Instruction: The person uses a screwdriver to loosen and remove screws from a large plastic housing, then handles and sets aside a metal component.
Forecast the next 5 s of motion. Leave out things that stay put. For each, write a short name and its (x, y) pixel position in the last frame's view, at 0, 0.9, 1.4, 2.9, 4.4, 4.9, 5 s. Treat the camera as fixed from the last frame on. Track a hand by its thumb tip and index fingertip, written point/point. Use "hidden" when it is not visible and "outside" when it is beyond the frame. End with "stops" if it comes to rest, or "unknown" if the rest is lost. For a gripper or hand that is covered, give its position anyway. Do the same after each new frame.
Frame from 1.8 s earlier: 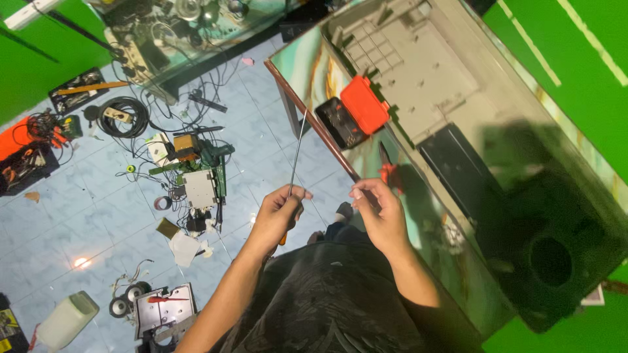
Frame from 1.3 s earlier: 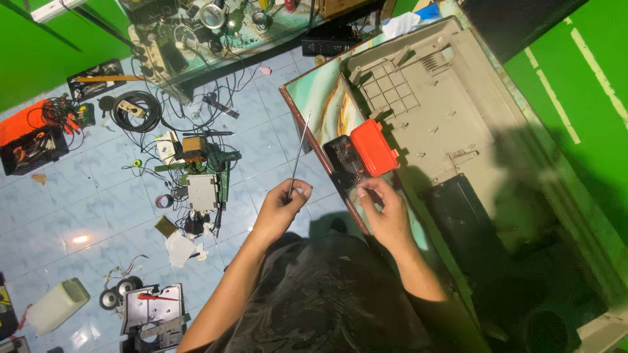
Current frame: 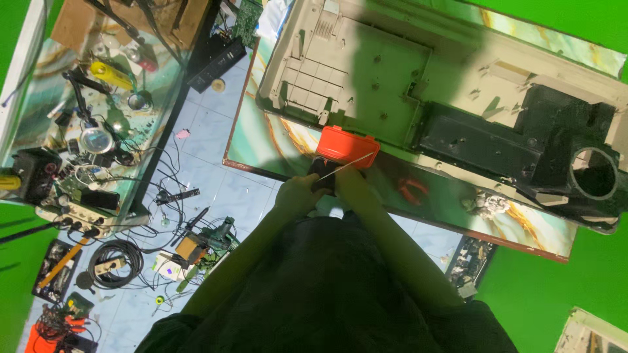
long screwdriver with orange handle: (332, 174) (326, 173) (328, 176) (341, 173) (351, 166) stops
left hand: (330, 191)/(317, 184) (326, 187)/(314, 183) (328, 191)/(315, 189) (325, 173)/(330, 166) (331, 167)/(334, 166) (329, 166)/(332, 162) (328, 162)/(330, 160)
right hand: (333, 184)/(329, 178) (336, 189)/(330, 183) (334, 192)/(331, 186) (334, 175)/(337, 163) (343, 165)/(340, 164) (344, 167)/(346, 159) (346, 163)/(368, 146)

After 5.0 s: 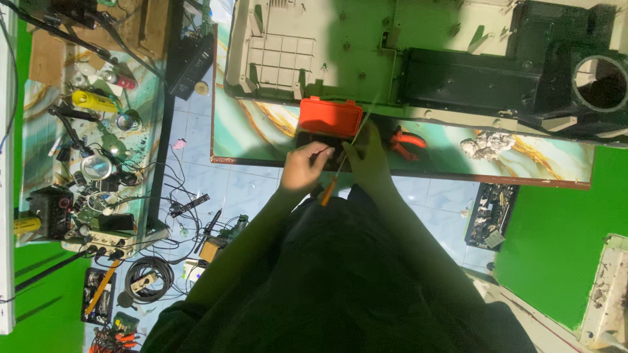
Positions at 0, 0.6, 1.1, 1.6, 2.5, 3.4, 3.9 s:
long screwdriver with orange handle: (349, 151) (349, 151) (398, 155) (484, 191) outside outside outside
left hand: (329, 151)/(330, 148) (323, 150)/(326, 149) (323, 152)/(326, 144) (376, 155)/(379, 147) (544, 201)/(546, 194) (612, 154)/(603, 152) outside
right hand: (348, 147)/(365, 123) (349, 145)/(352, 140) (385, 141)/(369, 138) (462, 178)/(459, 170) outside/(621, 249) outside outside

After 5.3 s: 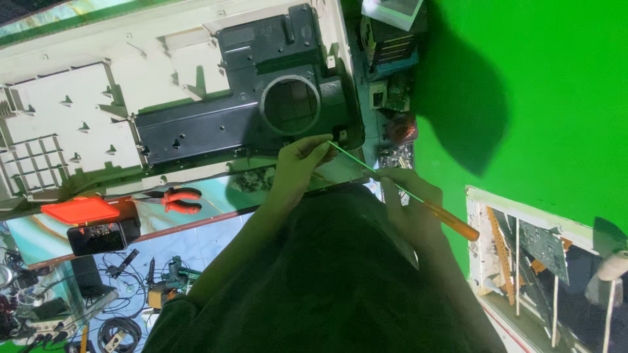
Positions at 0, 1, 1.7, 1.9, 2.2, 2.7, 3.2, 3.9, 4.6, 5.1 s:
long screwdriver with orange handle: (407, 192) (414, 167) (420, 139) (422, 135) (415, 133) (406, 134) (387, 132) (394, 137) (378, 142) (386, 143)
left hand: (324, 146)/(331, 137) (325, 132)/(331, 121) (331, 129)/(331, 119) (334, 131)/(334, 120) (337, 137)/(333, 122) (334, 139)/(326, 115) (339, 153)/(331, 128) (310, 169)/(314, 158) (321, 176)/(314, 182) (317, 173)/(313, 176)
right hand: (385, 181)/(383, 173) (390, 156)/(390, 149) (393, 138)/(388, 137) (395, 134)/(390, 132) (387, 132)/(383, 130) (373, 129)/(366, 126) (365, 133)/(359, 130) (372, 133)/(369, 131) (358, 145)/(357, 142) (365, 139)/(363, 137)

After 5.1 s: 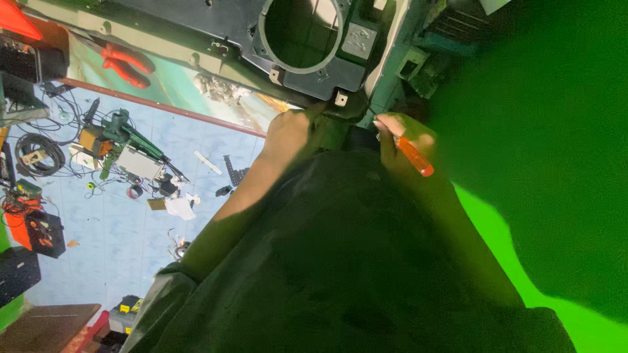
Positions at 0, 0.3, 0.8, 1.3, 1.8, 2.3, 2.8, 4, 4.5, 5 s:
long screwdriver with orange handle: (398, 140) (388, 142) (390, 144) (390, 142) (402, 131) (403, 124) (408, 112) (406, 129) (402, 134) (390, 136)
left hand: (311, 124)/(307, 125) (325, 126)/(325, 106) (321, 122)/(323, 106) (326, 122)/(321, 115) (331, 126)/(326, 103) (344, 124)/(330, 103) (344, 135)/(344, 114) (345, 141)/(341, 113) (344, 134)/(341, 119) (339, 134)/(337, 122)
right hand: (380, 124)/(378, 120) (376, 125)/(375, 120) (376, 121)/(374, 117) (378, 117)/(375, 120) (380, 114)/(379, 111) (375, 112)/(375, 111) (381, 107)/(380, 107) (379, 119)/(383, 120) (380, 129)/(380, 127) (371, 121)/(371, 121)

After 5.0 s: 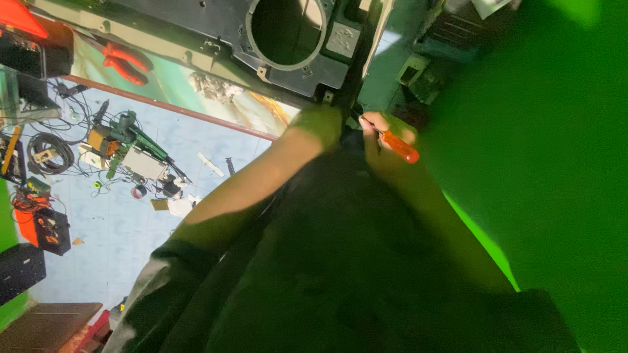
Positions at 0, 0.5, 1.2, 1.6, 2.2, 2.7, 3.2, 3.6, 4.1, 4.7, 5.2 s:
long screwdriver with orange handle: (383, 135) (385, 129) (401, 96) (392, 104) (405, 104) (410, 99) (406, 104) (408, 105) (415, 99) (408, 105) (418, 91)
left hand: (335, 134)/(333, 122) (346, 122)/(336, 114) (343, 121)/(334, 119) (335, 128)/(325, 114) (331, 134)/(330, 118) (325, 142)/(339, 117) (332, 141)/(344, 124) (335, 146)/(333, 138) (332, 143)/(336, 131) (334, 147)/(332, 142) (332, 142)/(335, 135)
right hand: (363, 120)/(363, 120) (365, 122)/(366, 118) (374, 95)/(376, 95) (368, 102)/(370, 101) (379, 100)/(379, 102) (382, 97)/(382, 101) (380, 101)/(380, 105) (381, 102)/(380, 106) (388, 97)/(385, 104) (381, 101)/(381, 104) (389, 91)/(386, 98)

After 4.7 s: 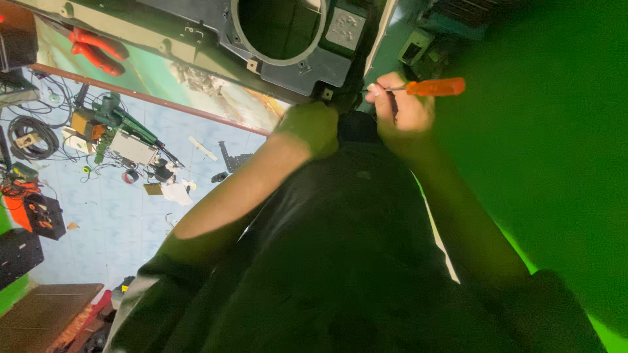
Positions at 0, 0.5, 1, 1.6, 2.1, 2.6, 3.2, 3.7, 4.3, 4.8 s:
long screwdriver with orange handle: (405, 88) (416, 73) (406, 71) (414, 72) (425, 54) (405, 85) (395, 100) (386, 109) (398, 101) (402, 123)
left hand: (326, 133)/(324, 127) (325, 128)/(328, 119) (324, 128)/(332, 115) (324, 129)/(326, 122) (323, 129)/(327, 118) (330, 122)/(339, 103) (341, 117)/(330, 103) (341, 115)/(337, 95) (327, 104)/(330, 104) (322, 107)/(325, 106)
right hand: (375, 85)/(376, 88) (384, 73)/(381, 81) (375, 72)/(375, 80) (383, 75)/(382, 82) (387, 59)/(383, 68) (379, 81)/(379, 81) (367, 93)/(367, 96) (364, 99)/(364, 98) (370, 93)/(372, 90) (376, 106)/(374, 103)

